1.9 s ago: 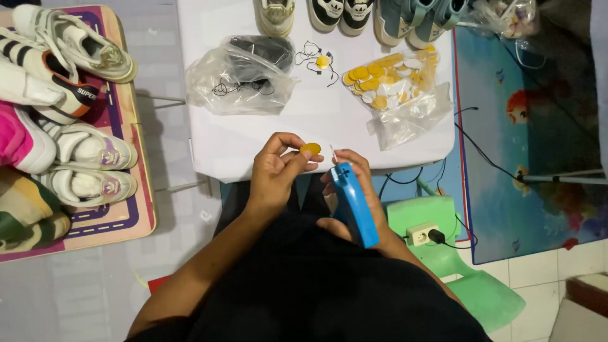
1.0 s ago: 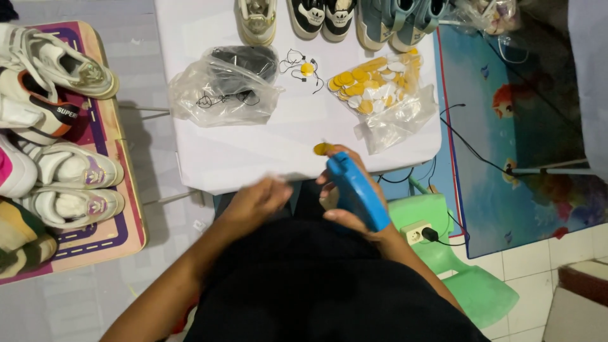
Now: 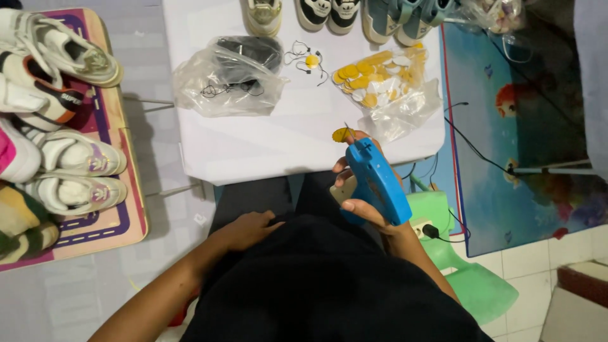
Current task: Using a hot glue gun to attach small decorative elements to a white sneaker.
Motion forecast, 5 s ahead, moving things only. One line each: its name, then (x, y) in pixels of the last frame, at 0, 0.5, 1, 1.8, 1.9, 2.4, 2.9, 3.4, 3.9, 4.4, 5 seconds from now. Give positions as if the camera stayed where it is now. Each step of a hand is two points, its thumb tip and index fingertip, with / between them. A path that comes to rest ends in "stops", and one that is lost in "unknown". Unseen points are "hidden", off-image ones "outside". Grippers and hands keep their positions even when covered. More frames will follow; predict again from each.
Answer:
blue tagging gun: (378, 181) (374, 178) (347, 194) (338, 201) (338, 201) (336, 203) (336, 204) (334, 210) (334, 199) (338, 194) (344, 189)
round yellow tag: (342, 135) (337, 133) (302, 154) (294, 151) (294, 151) (293, 153) (298, 153) (301, 156) hidden hidden hidden
left hand: (284, 222)/(270, 230) (281, 203)/(270, 201) (299, 162)/(300, 149) (293, 158)/(292, 144) (293, 158)/(292, 146) (292, 159)/(293, 147) (291, 157)/(291, 153) (294, 162)/(295, 159) (300, 164)/(304, 165) (298, 174)/(305, 158) (329, 281)/(365, 260)
right hand: (342, 206)/(357, 131) (340, 206)/(353, 125) (318, 226)/(311, 159) (307, 226)/(308, 160) (307, 227)/(308, 161) (305, 226)/(306, 160) (302, 223)/(305, 163) (299, 221)/(303, 166) (299, 212)/(300, 167) (303, 211)/(306, 164) (312, 201)/(310, 178)

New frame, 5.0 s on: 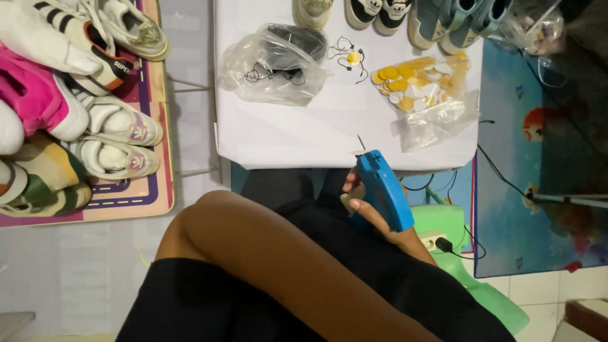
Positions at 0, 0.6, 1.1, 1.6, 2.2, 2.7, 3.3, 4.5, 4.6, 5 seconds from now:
blue tagging gun: (384, 190) (382, 190) (400, 175) (362, 205) (360, 209) (392, 181) (367, 156) (385, 132) (385, 131) (384, 126)
round yellow tag: hidden hidden hidden hidden (327, 130) (350, 164) (333, 150) (289, 124) (288, 124) (282, 119)
left hand: (387, 266)/(426, 250) (443, 288)/(481, 269) (484, 331)/(524, 310) (336, 173)/(337, 167) (307, 130)/(305, 131) (333, 165)/(336, 163) (318, 152)/(322, 150) (285, 128)/(285, 127) (286, 129)/(285, 129) (273, 134)/(282, 131)
right hand: (350, 198)/(351, 176) (349, 204)/(353, 166) (369, 218)/(370, 190) (330, 226)/(336, 172) (329, 224)/(337, 168) (357, 182)/(376, 140) (345, 169)/(367, 127) (387, 152)/(393, 114) (383, 152)/(392, 114) (375, 142)/(382, 106)

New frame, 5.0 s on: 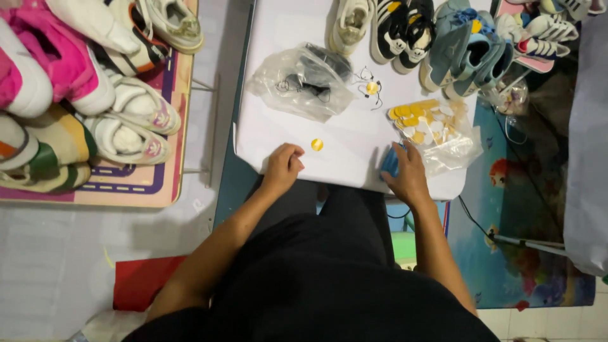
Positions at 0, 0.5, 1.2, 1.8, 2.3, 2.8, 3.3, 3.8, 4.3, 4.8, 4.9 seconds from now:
blue tagging gun: (389, 162) (385, 178) stops
round yellow tag: (317, 144) (317, 144) (317, 144) (308, 158) (294, 164) stops
white velcro-strap sneaker: (351, 22) (349, 15) (408, 69) (363, 173) (352, 190) (342, 184) (340, 187) (339, 190) (341, 191) (336, 190) (337, 188)
left hand: (296, 157)/(303, 156) (291, 165)/(297, 162) (291, 163)/(296, 163) (297, 162)/(300, 153) (334, 180)/(335, 161) (346, 185)/(344, 173) (342, 187)/(342, 177) (349, 183)/(340, 183) (332, 177)/(329, 176) (335, 181)/(333, 175) (330, 180)/(331, 177)
right hand: (385, 177)/(396, 145) (341, 64)/(350, 32) (376, 150)/(389, 135) (341, 212)/(352, 201) (329, 219)/(337, 207) (345, 192)/(350, 183) (325, 204)/(346, 177) (325, 203)/(348, 176) (326, 201)/(344, 175) (327, 201)/(340, 178) (327, 202)/(340, 178)

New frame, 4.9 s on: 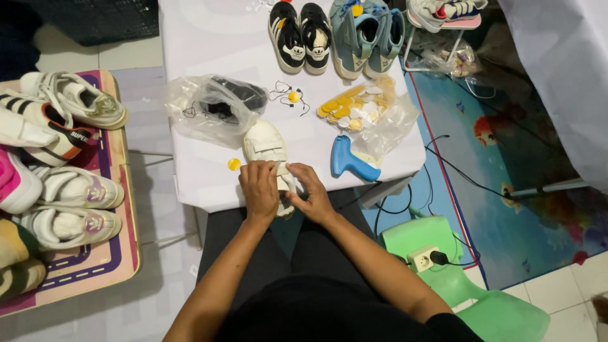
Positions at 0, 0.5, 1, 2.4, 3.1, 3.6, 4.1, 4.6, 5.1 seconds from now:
left hand: (275, 169)/(278, 166) (275, 168)/(277, 162) (263, 181)/(243, 168) (277, 194)/(280, 170) (277, 194)/(279, 170) (276, 195)/(270, 166) stops
right hand: (284, 193)/(287, 165) (287, 191)/(291, 163) (288, 191)/(293, 161) (293, 192)/(291, 167) (293, 192)/(291, 167) (293, 193)/(292, 167) (295, 192)/(295, 168) (295, 193)/(296, 169) (282, 194)/(292, 150)

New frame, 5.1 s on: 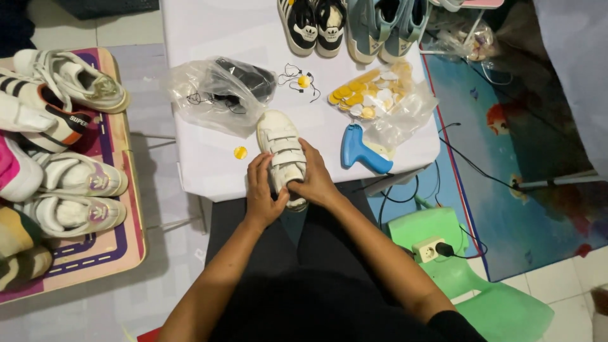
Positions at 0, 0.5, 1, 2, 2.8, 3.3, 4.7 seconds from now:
left hand: (286, 188)/(273, 155) (288, 192)/(280, 158) (303, 162)/(298, 137) (303, 156)/(297, 155) (300, 157)/(298, 156) (292, 152)/(289, 156) (263, 162)/(255, 148)
right hand: (290, 184)/(300, 138) (300, 186)/(304, 143) (300, 186)/(307, 149) (301, 190)/(303, 152) (301, 190)/(302, 153) (299, 189)/(301, 153) (298, 183)/(301, 153)

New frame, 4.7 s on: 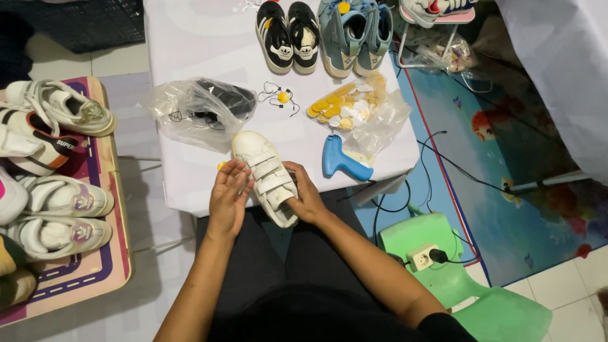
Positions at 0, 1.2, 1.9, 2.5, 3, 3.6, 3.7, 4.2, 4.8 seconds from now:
left hand: (243, 175)/(236, 162) (266, 196)/(264, 171) (267, 197)/(268, 173) (263, 197)/(266, 175) (263, 199)/(263, 176) (263, 202)/(269, 178) (263, 201)/(269, 178) (259, 191)/(262, 188) (248, 188)/(247, 183)
right hand: (281, 194)/(282, 165) (285, 195)/(274, 167) (286, 196)/(266, 174) (285, 195)/(266, 176) (284, 200)/(263, 190) (280, 202)/(276, 176) (280, 200)/(278, 173) (275, 209)/(273, 178) (283, 198)/(282, 169)

